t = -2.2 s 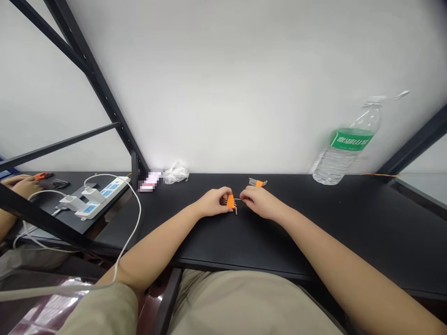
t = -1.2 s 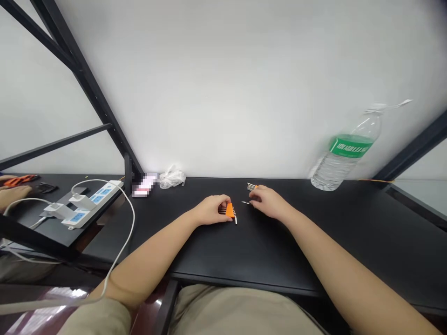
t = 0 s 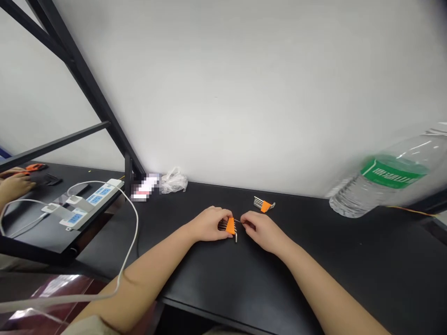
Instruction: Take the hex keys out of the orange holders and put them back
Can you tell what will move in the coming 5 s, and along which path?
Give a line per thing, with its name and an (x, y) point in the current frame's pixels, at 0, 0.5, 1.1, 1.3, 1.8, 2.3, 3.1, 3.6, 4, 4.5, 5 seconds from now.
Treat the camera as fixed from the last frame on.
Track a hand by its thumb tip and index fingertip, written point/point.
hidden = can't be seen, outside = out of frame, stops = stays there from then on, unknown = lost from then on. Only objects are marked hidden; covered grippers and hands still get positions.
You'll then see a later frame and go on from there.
orange hex key holder: (230, 226) (233, 231) (234, 233) (234, 233) (234, 231) (235, 232) (235, 231) (238, 234) (231, 224) (226, 213) (224, 210)
orange hex key holder: (265, 207) (265, 207) (265, 207) (265, 207) (265, 207) (265, 207) (265, 207) (265, 207) (266, 206) (239, 226) (236, 234)
bunch of silver hex keys: (258, 202) (258, 202) (258, 202) (258, 202) (258, 202) (258, 202) (258, 202) (258, 202) (260, 202) (234, 220) (231, 228)
tiny silver hex key: hidden hidden hidden (257, 222) (243, 226) (242, 225) (239, 220) (243, 223) hidden hidden hidden
left hand: (232, 239)/(233, 221) (234, 243)/(234, 228) (235, 246)/(238, 228) (235, 243)/(242, 226) (235, 242)/(240, 223) (236, 242)/(240, 223) (235, 241)/(240, 222) (238, 247)/(244, 225) (233, 233)/(236, 216) (228, 224)/(234, 206) (241, 245)/(242, 238)
right hand: (248, 226)/(244, 228) (249, 229)/(240, 232) (254, 226)/(252, 226) (261, 226)/(263, 224) (250, 234)/(248, 236) (252, 233)/(250, 236) (250, 228)/(240, 228) (243, 225)/(246, 225) (259, 212)/(261, 205) (242, 233)/(244, 227) (241, 233)/(244, 238)

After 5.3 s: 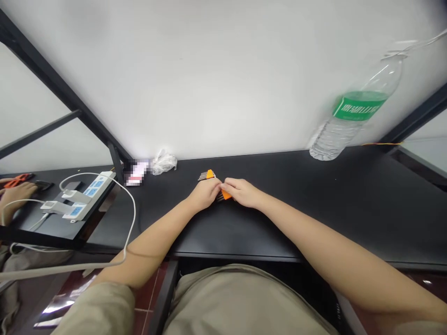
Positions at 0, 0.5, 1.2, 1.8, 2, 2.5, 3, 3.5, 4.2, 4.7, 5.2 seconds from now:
orange hex key holder: (226, 193) (225, 188) (221, 188) (220, 189) (218, 189) (217, 190) (217, 190) (216, 193) (215, 193) (206, 190) (205, 190)
bunch of silver hex keys: (220, 195) (232, 192) (230, 187) (229, 185) (228, 186) (227, 187) (227, 188) (226, 192) (226, 192) (229, 193) (233, 195)
left hand: (222, 185)/(222, 191) (233, 195)/(229, 182) (229, 197)/(224, 186) (228, 198)/(221, 191) (227, 199)/(219, 191) (226, 199)/(218, 191) (225, 201)/(219, 191) (224, 203)/(216, 195) (222, 203)/(215, 196) (215, 199)/(204, 194) (215, 198)/(205, 193)
right hand: (223, 184)/(231, 193) (227, 176)/(230, 183) (225, 176)/(227, 188) (230, 173)/(234, 183) (229, 177)/(234, 185) (232, 181)/(234, 184) (233, 183)/(233, 185) (231, 187)/(234, 192) (228, 187)/(233, 194) (233, 185)/(239, 191) (245, 187)/(249, 193)

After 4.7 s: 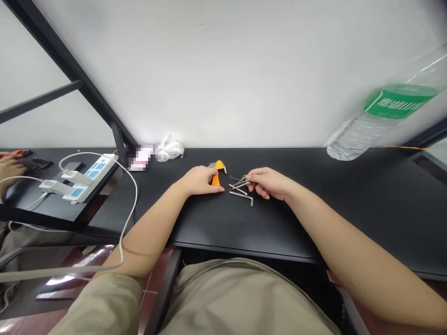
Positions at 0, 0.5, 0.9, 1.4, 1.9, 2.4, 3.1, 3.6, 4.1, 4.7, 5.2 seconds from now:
bunch of silver hex keys: (240, 185) (244, 188) (245, 188) (245, 188) (249, 186) (246, 185) (245, 192) (245, 190) (244, 191) stops
tiny silver hex key: (234, 178) (234, 178) (234, 178) (234, 178) (234, 178) (234, 178) (234, 178) (234, 178) (234, 178) (234, 178) (244, 173)
left hand: (224, 190)/(212, 184) (224, 190)/(213, 183) (224, 188)/(216, 182) (232, 192)/(234, 188) (236, 196)/(238, 194) (231, 194)/(242, 195) (238, 193)/(241, 193) (233, 192)/(236, 191) (229, 191)/(230, 192) (230, 189)/(226, 189) (220, 176)/(219, 175)
right hand: (245, 178)/(251, 185) (256, 181)/(260, 187) (268, 197)/(270, 196) (267, 188)/(264, 191) (264, 188)/(265, 188) (254, 181)/(249, 177) (249, 191)/(244, 192) (250, 191)/(247, 189) (248, 190)/(247, 188) (246, 192)/(244, 189) (247, 176)/(245, 178)

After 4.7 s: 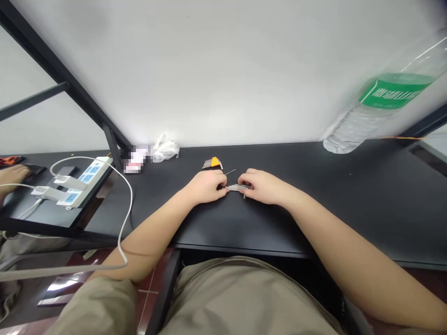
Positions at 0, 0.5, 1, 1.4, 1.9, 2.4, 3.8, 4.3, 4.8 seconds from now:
orange hex key holder: hidden (212, 174) (211, 175) (209, 175) (210, 182) (206, 183) (224, 178) (215, 173) (218, 176)
tiny silver hex key: (230, 171) (237, 173) (248, 169) (246, 176) (244, 181) hidden hidden hidden hidden
left hand: (226, 188)/(222, 188) (216, 175)/(215, 175) (213, 179)/(210, 177) (213, 179)/(213, 172) (210, 191)/(217, 174) (208, 190)/(210, 179) (226, 186)/(228, 169) (218, 181)/(219, 164) (220, 184)/(222, 167)
right hand: (242, 190)/(241, 187) (243, 173)/(242, 176) (256, 177)/(248, 169) (251, 176)/(251, 177) (251, 180)/(250, 182) (238, 193)/(237, 193) (233, 181)/(233, 182) (245, 190)/(243, 192) (246, 182)/(242, 184)

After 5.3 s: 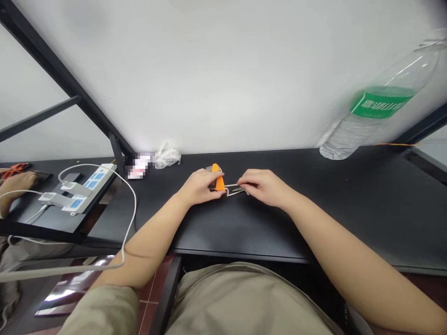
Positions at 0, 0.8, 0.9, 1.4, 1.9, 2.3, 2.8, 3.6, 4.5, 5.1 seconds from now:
orange hex key holder: (220, 183) (225, 184) (226, 186) (229, 189) (233, 184) (220, 177) (218, 178) (224, 184) (221, 183) (228, 187)
left hand: (223, 192)/(225, 176) (228, 191)/(231, 176) (228, 191)/(231, 178) (230, 194)/(235, 180) (233, 190)/(238, 174) (220, 183)/(222, 169) (218, 185)/(221, 170) (225, 190)/(228, 178) (223, 189)/(224, 177) (229, 193)/(231, 179)
right hand: (246, 186)/(238, 189) (230, 190)/(235, 192) (230, 191)/(234, 194) (235, 190)/(242, 199) (232, 184)/(237, 192) (245, 190)/(243, 192) (246, 190)/(247, 192) (243, 187)/(243, 191) (250, 195)/(251, 199) (250, 194)/(248, 194)

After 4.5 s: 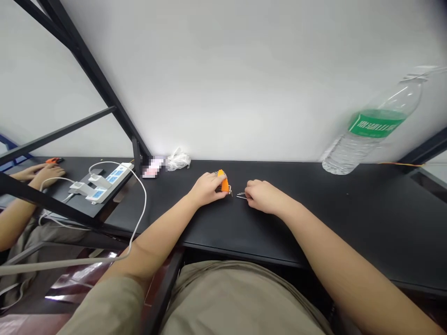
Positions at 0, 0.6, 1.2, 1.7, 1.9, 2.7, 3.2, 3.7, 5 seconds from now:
orange hex key holder: (225, 185) (231, 189) (233, 190) (227, 188) (227, 190) (229, 190) (231, 192) (232, 195) (225, 190)
large silver hex key: (230, 192) (236, 196) (234, 195) (233, 195) (232, 197) (234, 199) (235, 200) (236, 201) (230, 196)
left hand: (226, 191)/(227, 180) (231, 195)/(234, 183) (235, 193)/(235, 185) (228, 194)/(231, 182) (227, 196)/(231, 184) (230, 197)/(233, 185) (232, 198)/(235, 187) (232, 199)/(237, 190) (227, 196)/(230, 182)
right hand: (251, 199)/(251, 202) (251, 196)/(248, 197) (235, 184)/(240, 188) (249, 191)/(245, 191) (251, 195)/(249, 196) (250, 199)/(249, 199) (247, 196)/(245, 198) (245, 194)/(243, 195) (247, 192)/(245, 195)

